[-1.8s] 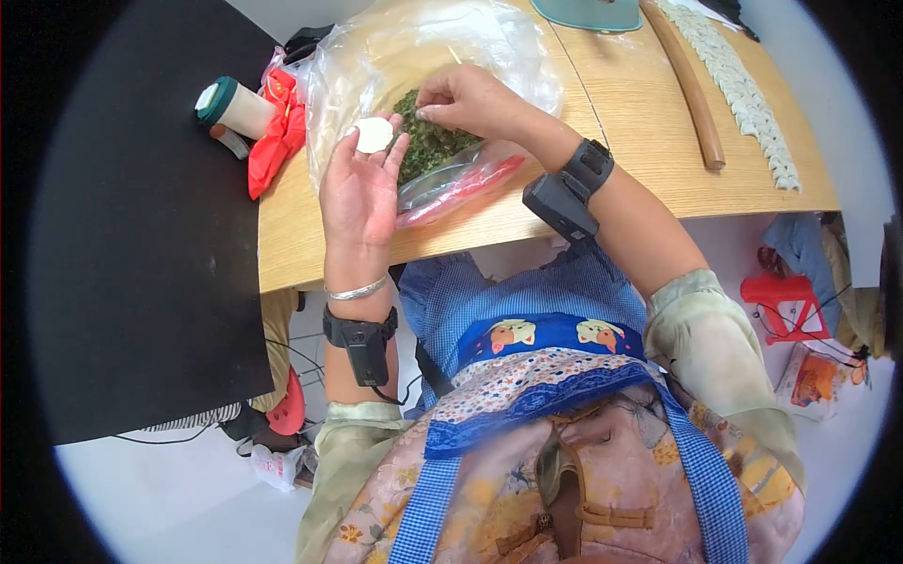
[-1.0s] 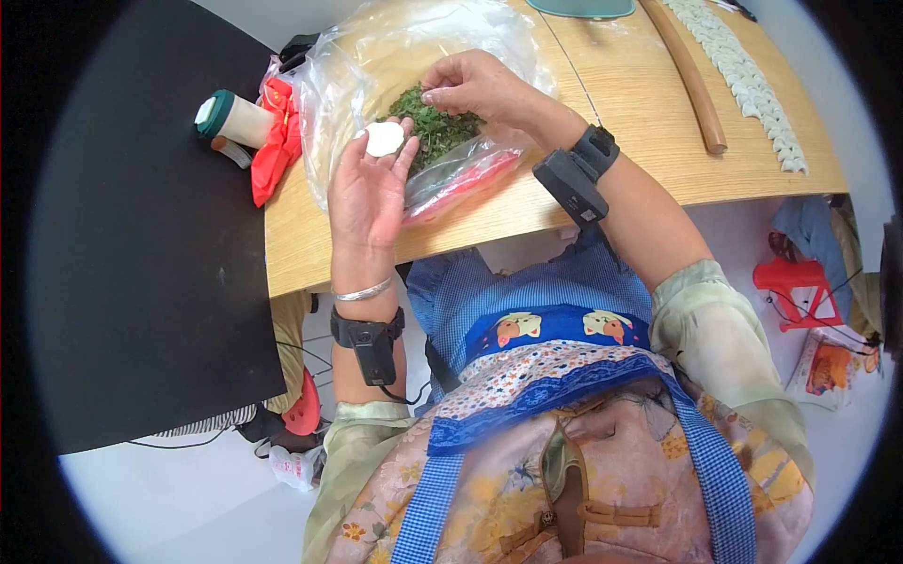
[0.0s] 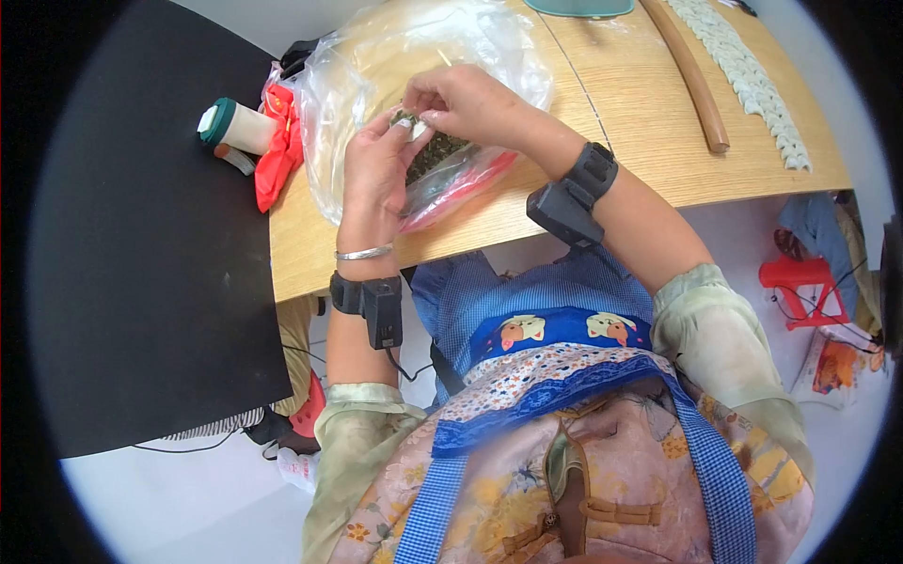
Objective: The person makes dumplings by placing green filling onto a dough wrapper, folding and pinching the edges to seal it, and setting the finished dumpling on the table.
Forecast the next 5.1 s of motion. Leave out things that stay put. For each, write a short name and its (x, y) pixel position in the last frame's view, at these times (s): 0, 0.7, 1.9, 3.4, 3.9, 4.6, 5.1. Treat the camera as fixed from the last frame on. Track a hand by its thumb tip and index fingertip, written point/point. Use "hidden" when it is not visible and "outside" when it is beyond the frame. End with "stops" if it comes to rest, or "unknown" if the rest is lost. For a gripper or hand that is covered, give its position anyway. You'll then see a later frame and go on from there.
white dumpling wrapper: (411, 125) (405, 127) (399, 124) (390, 120) (384, 124) (390, 127) (385, 133)
left hand: (409, 117)/(416, 103) (408, 126)/(415, 104) (395, 116)/(402, 106) (386, 123)/(392, 108) (380, 126)/(384, 110) (385, 130)/(388, 115) (385, 130)/(389, 120)
right hand: (423, 116)/(412, 105) (416, 119)/(407, 107) (422, 111)/(408, 101) (413, 120)/(407, 100) (406, 135)/(407, 110) (406, 137)/(413, 114) (401, 137)/(412, 126)

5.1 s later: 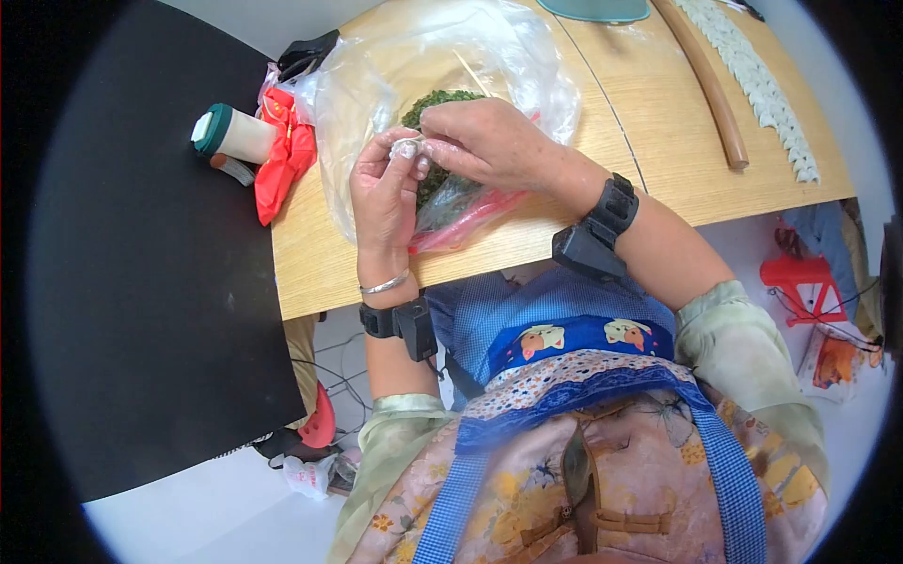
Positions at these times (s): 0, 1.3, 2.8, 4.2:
right hand: (427, 152)/(437, 139) (448, 80)/(427, 89) (462, 77)/(453, 82) (449, 102)/(448, 87)

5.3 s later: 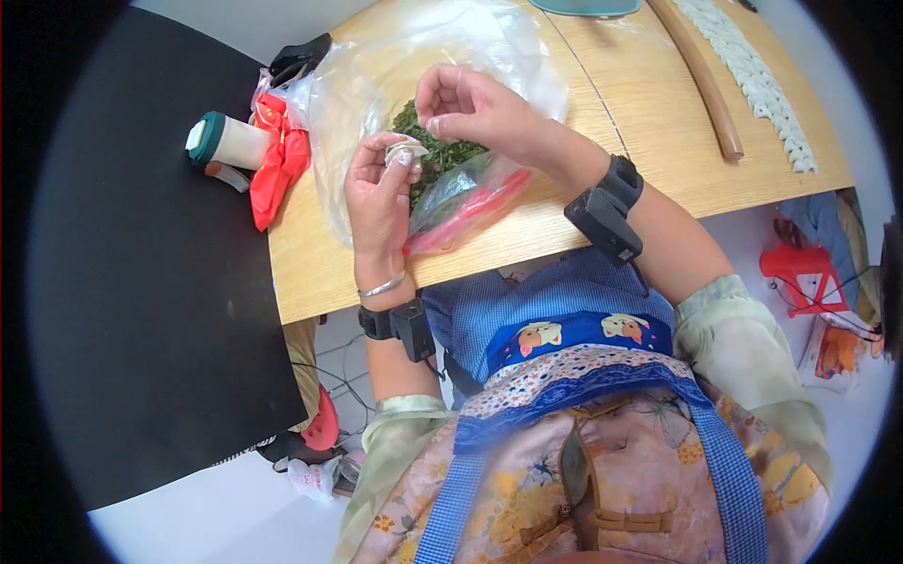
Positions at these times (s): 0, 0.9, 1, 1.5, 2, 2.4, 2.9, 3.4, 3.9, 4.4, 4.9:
right hand: (426, 125)/(424, 112) (421, 144)/(418, 138) stops

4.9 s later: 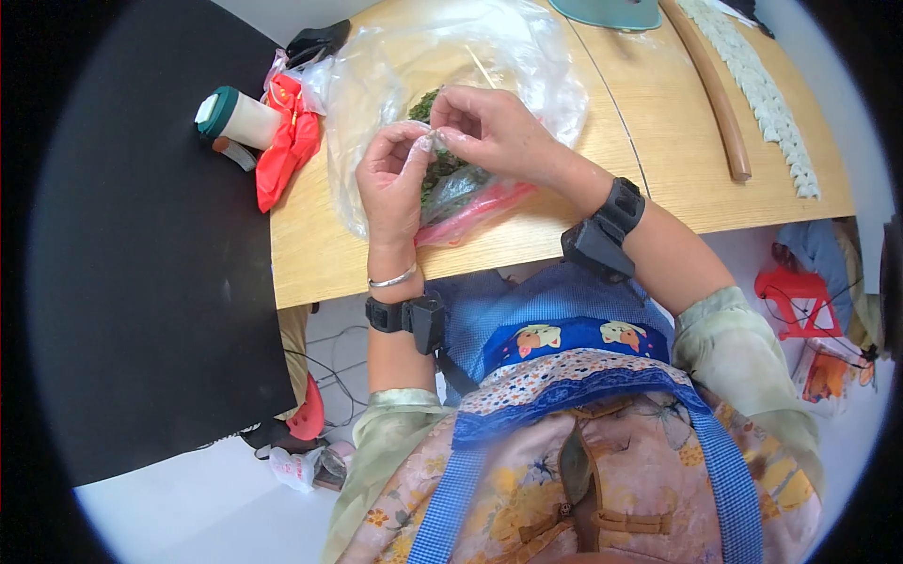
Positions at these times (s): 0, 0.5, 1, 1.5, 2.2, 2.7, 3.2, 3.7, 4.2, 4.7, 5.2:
white dumpling wrapper: (435, 141) (433, 140) (435, 110) (430, 114) (407, 161) (462, 226) (487, 233) (485, 256) (478, 250) (476, 251) (484, 259)
left hand: (426, 139)/(422, 128) (424, 140)/(417, 129) (415, 137)/(409, 123) (434, 134)/(426, 106) (398, 165)/(402, 145) (448, 221)/(468, 200) (465, 230)/(479, 216) (465, 247)/(478, 237) (463, 245)/(478, 234) (463, 246)/(476, 236) (474, 257)/(484, 241)
right hand: (444, 135)/(441, 128) (437, 136)/(436, 128) (443, 101)/(445, 98) (444, 103)/(444, 99) (430, 165)/(422, 154) (484, 241)/(464, 207) (498, 253)/(490, 226) (500, 295)/(523, 267) (503, 276)/(499, 251) (500, 280)/(499, 256) (500, 284)/(496, 255)

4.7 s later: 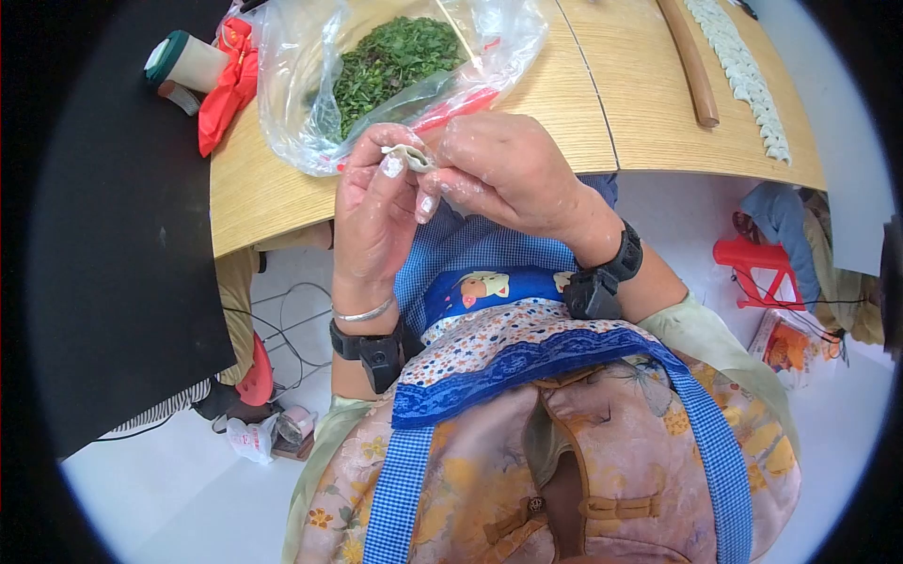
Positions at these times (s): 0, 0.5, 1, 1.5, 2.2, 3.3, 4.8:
white dumpling wrapper: (409, 157) (418, 165) (427, 174) (428, 171) (440, 180) (445, 214) (440, 172)
left hand: (395, 151)/(410, 142) (407, 162)/(420, 148) (420, 177)/(421, 151) (431, 183)/(430, 150) (445, 190)/(436, 156) (440, 215)/(446, 196) (438, 174)/(433, 158)
right hand: (436, 188)/(436, 162) (436, 192)/(432, 159) (441, 211)/(430, 168) (443, 186)/(438, 165) (453, 171)/(456, 168) (433, 186)/(454, 191) (457, 166)/(458, 175)

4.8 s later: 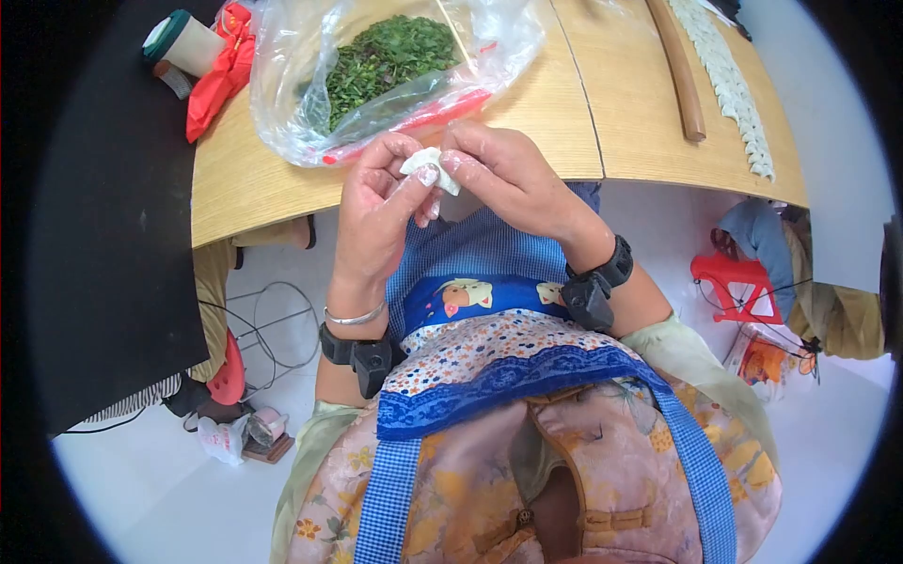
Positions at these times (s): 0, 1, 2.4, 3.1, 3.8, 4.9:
white dumpling wrapper: (430, 168) (427, 157) (445, 157) (670, 108) (740, 123) (746, 120)
left hand: (429, 170)/(424, 154) (428, 162)/(429, 141) (424, 161)/(426, 143) (473, 160)/(476, 152) (477, 159)/(480, 154) (486, 162)/(485, 160)
right hand: (448, 163)/(448, 172) (455, 156)/(447, 162) (450, 172)/(445, 142) (666, 116)/(675, 100) (744, 127)/(745, 120) (749, 126)/(753, 113)

